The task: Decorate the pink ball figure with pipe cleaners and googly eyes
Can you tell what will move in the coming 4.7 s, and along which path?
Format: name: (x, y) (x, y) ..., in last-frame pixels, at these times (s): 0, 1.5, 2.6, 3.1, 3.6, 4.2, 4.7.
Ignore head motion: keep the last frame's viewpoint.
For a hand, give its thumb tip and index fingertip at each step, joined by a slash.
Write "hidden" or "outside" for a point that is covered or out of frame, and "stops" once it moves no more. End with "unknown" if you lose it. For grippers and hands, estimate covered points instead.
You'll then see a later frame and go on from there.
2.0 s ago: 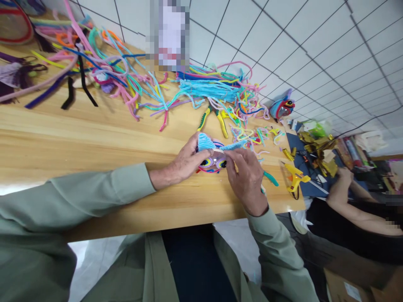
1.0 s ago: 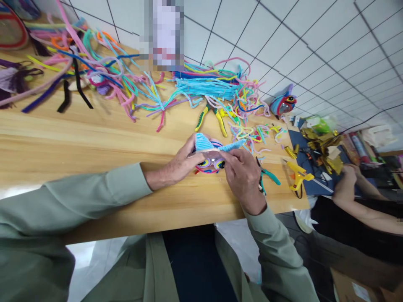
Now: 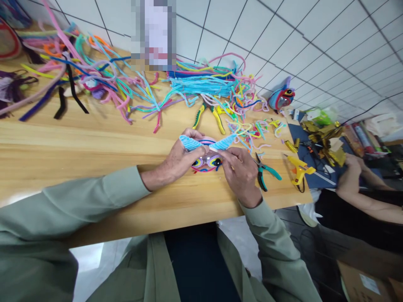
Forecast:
left hand: (206, 148)/(202, 141) (206, 153)/(208, 141) (214, 160)/(206, 148) (209, 153)/(204, 150) stops

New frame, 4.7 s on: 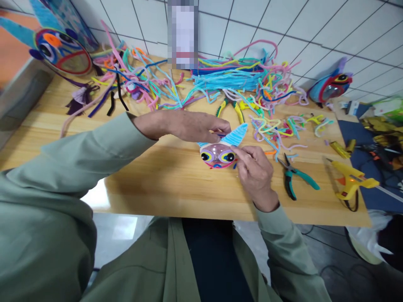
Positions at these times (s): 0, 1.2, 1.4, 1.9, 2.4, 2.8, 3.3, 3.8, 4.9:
pink ball figure with blue ears and eyes: (218, 153) (216, 151) (217, 151) (217, 152) (219, 151) (218, 151) (217, 152) (210, 152) (208, 151)
pale pink pipe cleaner: (227, 145) (229, 145) (230, 148) (224, 146) (220, 148) stops
left hand: (223, 146)/(223, 145) (226, 143)/(223, 143) (224, 144)/(223, 143) (223, 145)/(225, 141) (223, 148)/(227, 141) (223, 146)/(225, 137) (217, 154)/(222, 138) (225, 147)/(218, 139) (217, 146)/(220, 142)
right hand: (242, 157)/(227, 146) (239, 156)/(225, 146) (240, 155)/(231, 149) (237, 158)/(225, 152) (233, 158)/(223, 150) (229, 155)/(220, 148) (227, 157)/(219, 148) (225, 157)/(216, 150) (229, 154)/(216, 149)

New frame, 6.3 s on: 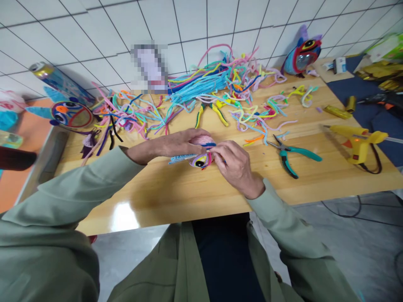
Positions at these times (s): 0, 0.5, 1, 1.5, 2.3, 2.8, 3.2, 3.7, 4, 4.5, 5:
pink ball figure with blue ears and eyes: (202, 152) (202, 152) (202, 151) (202, 145) (226, 109) (218, 106) (235, 120) (241, 128) (243, 131) (245, 134) (245, 134)
teal-handled pliers: (287, 152) (287, 152) (287, 152) (287, 152) (287, 154) (311, 166) (277, 162) (271, 164) (269, 165) (268, 166) (266, 164)
pale pink pipe cleaner: (208, 151) (209, 151) (209, 156) (213, 159) (293, 131) (276, 105) (317, 149) (321, 176) (326, 183) (328, 188) (331, 169)
left hand: (208, 153)/(214, 141) (206, 155)/(211, 139) (205, 158)/(206, 136) (207, 158)/(204, 127) (230, 130)/(227, 76) (231, 125)/(216, 74) (236, 140)/(236, 84) (239, 150)/(246, 99) (239, 153)/(250, 103) (242, 159)/(250, 109) (243, 157)/(253, 109)
right hand: (216, 151)/(208, 153) (215, 150)/(209, 154) (215, 157)/(211, 160) (216, 166)/(207, 159) (285, 160)/(295, 150) (324, 169)/(289, 165) (268, 166)/(280, 147) (260, 164)/(280, 138) (259, 163)/(281, 138) (258, 164)/(281, 140) (258, 160)/(274, 145)

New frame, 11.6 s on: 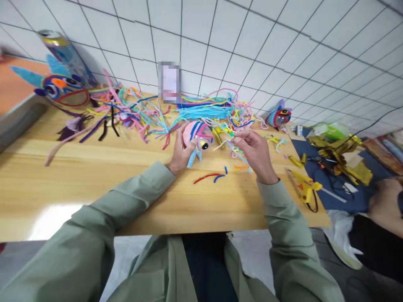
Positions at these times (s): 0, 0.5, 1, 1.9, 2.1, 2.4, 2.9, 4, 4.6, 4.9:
pink ball figure with blue ears and eyes: (198, 137) (205, 153) (201, 151) (201, 148) (200, 146) (198, 143) (200, 145) (204, 150) stops
teal-handled pliers: (262, 178) (262, 178) (263, 172) (244, 172) (228, 161) (224, 164) (223, 165) (219, 165) stops
left hand: (193, 139)/(186, 124) (212, 167)/(202, 138) (208, 164)/(198, 137) (205, 156)/(196, 132) unknown
right hand: (231, 140)/(231, 139) (220, 168)/(214, 161) (251, 171)/(258, 165) (249, 181)/(241, 168) (229, 173)/(224, 159) (225, 171)/(223, 161) (224, 171)/(222, 161) (219, 171)/(221, 158) (219, 172)/(218, 160) (218, 172)/(217, 162)

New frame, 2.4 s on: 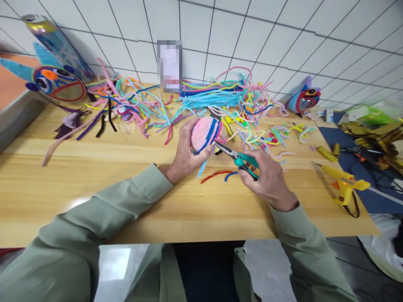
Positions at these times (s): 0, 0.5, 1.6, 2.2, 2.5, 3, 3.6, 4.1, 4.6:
pink ball figure with blue ears and eyes: (207, 135) (209, 137) (214, 143) (216, 146) (215, 146) (215, 146) (211, 142) (213, 141) (215, 143)
teal-handled pliers: (239, 159) (238, 161) (234, 162) (233, 163) (232, 164) (246, 160) (293, 163) (297, 172) (297, 172)
left hand: (214, 150)/(200, 119) (214, 151)/(203, 121) (218, 157)/(210, 128) (219, 160)/(213, 130) (219, 160)/(212, 130) (218, 157)/(210, 130) (214, 150)/(205, 127) (218, 151)/(208, 127) (220, 153)/(210, 128)
right hand: (240, 169)/(238, 156) (239, 168)/(237, 157) (232, 168)/(235, 152) (232, 169)/(232, 155) (232, 169)/(231, 157) (243, 167)/(241, 156) (291, 165)/(299, 167) (226, 148)/(234, 138) (223, 148)/(229, 139)

